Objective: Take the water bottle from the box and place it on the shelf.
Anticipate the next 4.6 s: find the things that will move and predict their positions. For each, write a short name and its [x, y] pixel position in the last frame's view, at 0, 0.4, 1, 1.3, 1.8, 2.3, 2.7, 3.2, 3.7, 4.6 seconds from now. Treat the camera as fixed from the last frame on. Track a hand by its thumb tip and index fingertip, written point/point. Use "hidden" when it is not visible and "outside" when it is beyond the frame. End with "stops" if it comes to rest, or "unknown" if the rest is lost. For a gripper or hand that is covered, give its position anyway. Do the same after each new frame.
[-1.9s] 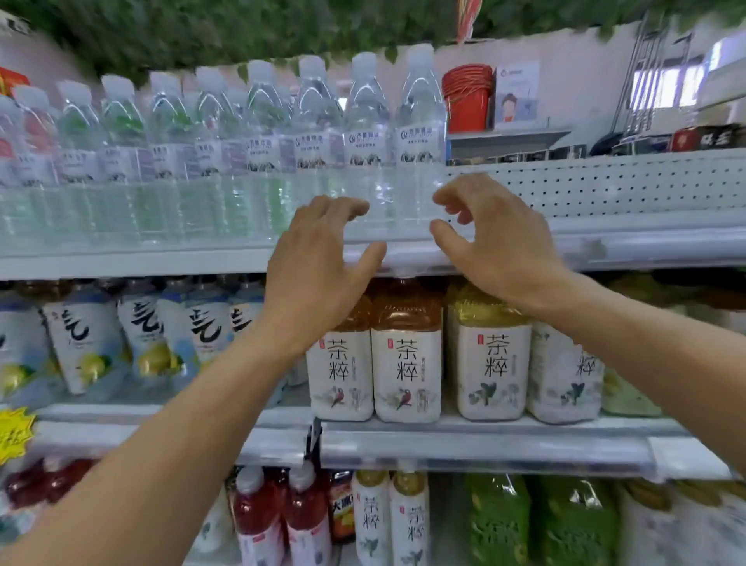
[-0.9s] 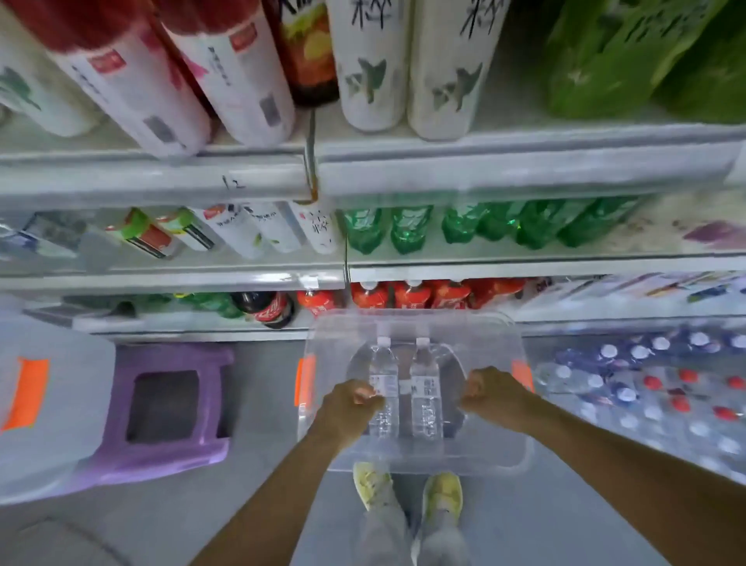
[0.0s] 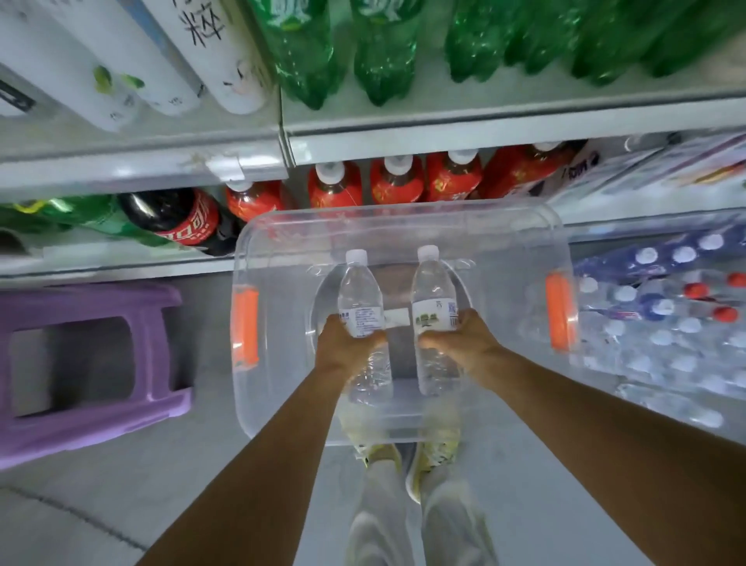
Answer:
clear water bottle with white cap: [435, 321] [460, 298] hidden hidden hidden hidden hidden hidden hidden hidden
clear water bottle with white cap: [364, 327] [350, 312] hidden hidden hidden hidden hidden hidden hidden hidden
right hand: [420, 347]/[426, 330] [438, 342]/[431, 306] unknown

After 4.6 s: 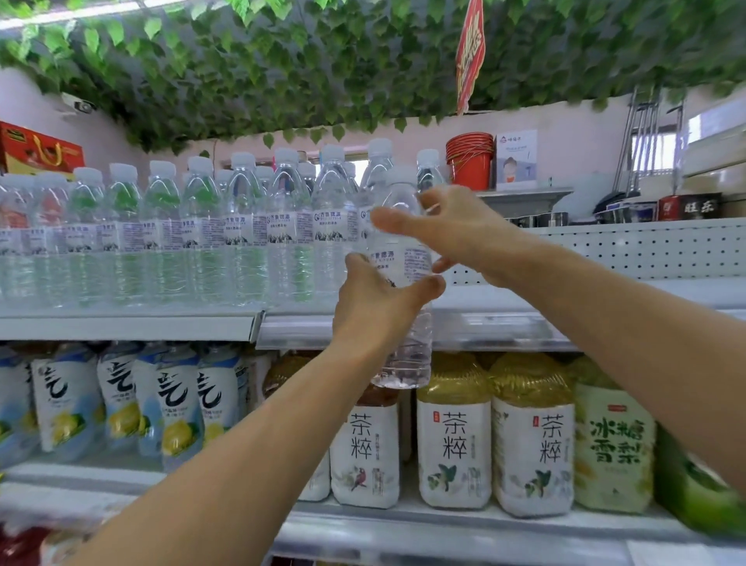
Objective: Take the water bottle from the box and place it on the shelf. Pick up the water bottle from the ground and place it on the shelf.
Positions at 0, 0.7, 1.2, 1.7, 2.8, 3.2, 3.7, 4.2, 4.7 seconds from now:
clear water bottle with white cap: [401, 280] [435, 213] [429, 219] [428, 222] hidden hidden hidden hidden hidden
left hand: [449, 274]/[386, 262] [382, 244]/[364, 219] [377, 217]/[357, 164] [394, 238]/[367, 161] outside/[450, 532] outside unknown
right hand: [364, 213]/[397, 218] [399, 184]/[441, 149] [408, 250]/[448, 220] [412, 258]/[445, 230] outside/[558, 539] outside unknown

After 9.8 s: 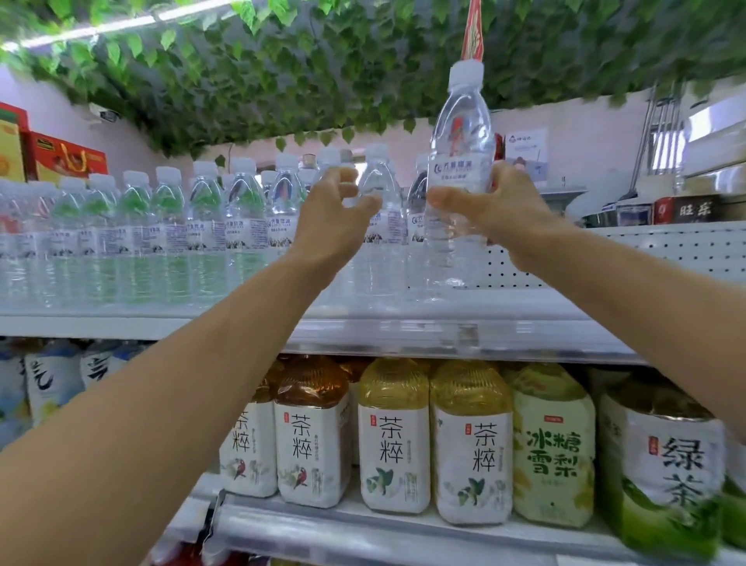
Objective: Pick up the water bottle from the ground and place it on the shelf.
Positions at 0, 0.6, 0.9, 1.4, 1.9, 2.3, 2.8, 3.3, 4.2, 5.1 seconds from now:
clear water bottle with white cap: [458, 181] [437, 223] [427, 224] stops
left hand: [378, 190]/[359, 170] [399, 212]/[385, 160] [393, 217]/[383, 162] [389, 217]/[382, 158] [401, 279]/[381, 232] [421, 519]/[412, 464] outside unknown
right hand: [424, 191]/[450, 180] [415, 262]/[461, 234] [410, 264]/[441, 242] [412, 266]/[432, 247] [437, 271]/[449, 234] [510, 516]/[507, 475] outside unknown

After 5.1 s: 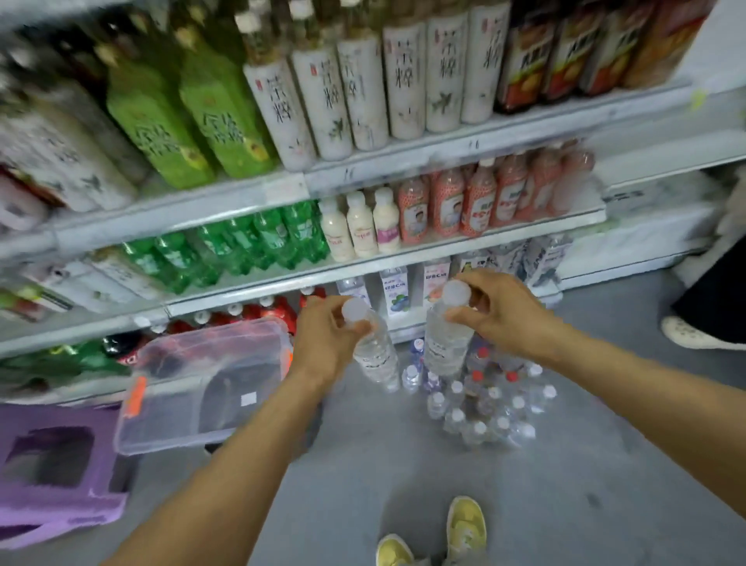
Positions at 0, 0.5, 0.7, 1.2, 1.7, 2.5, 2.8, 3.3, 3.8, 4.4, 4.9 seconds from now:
clear water bottle with white cap: [448, 330] outside outside hidden hidden hidden outside outside hidden hidden hidden
clear water bottle with white cap: [372, 343] [287, 40] outside outside outside outside outside outside hidden hidden hidden
left hand: [373, 324]/[367, 313] outside outside unknown
right hand: [444, 313]/[456, 304] outside outside unknown

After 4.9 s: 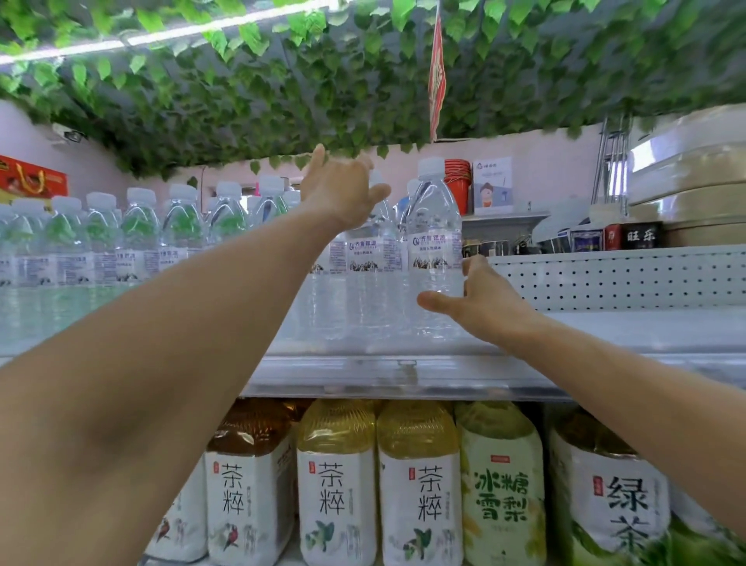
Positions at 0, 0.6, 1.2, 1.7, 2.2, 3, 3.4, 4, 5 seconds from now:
left hand: [387, 179]/[362, 161] [379, 170]/[372, 163] [397, 190]/[373, 154] outside/[636, 522] unknown
right hand: [417, 293]/[461, 263] [410, 293]/[446, 264] [431, 296]/[465, 253] outside/[742, 532] outside outside outside outside unknown

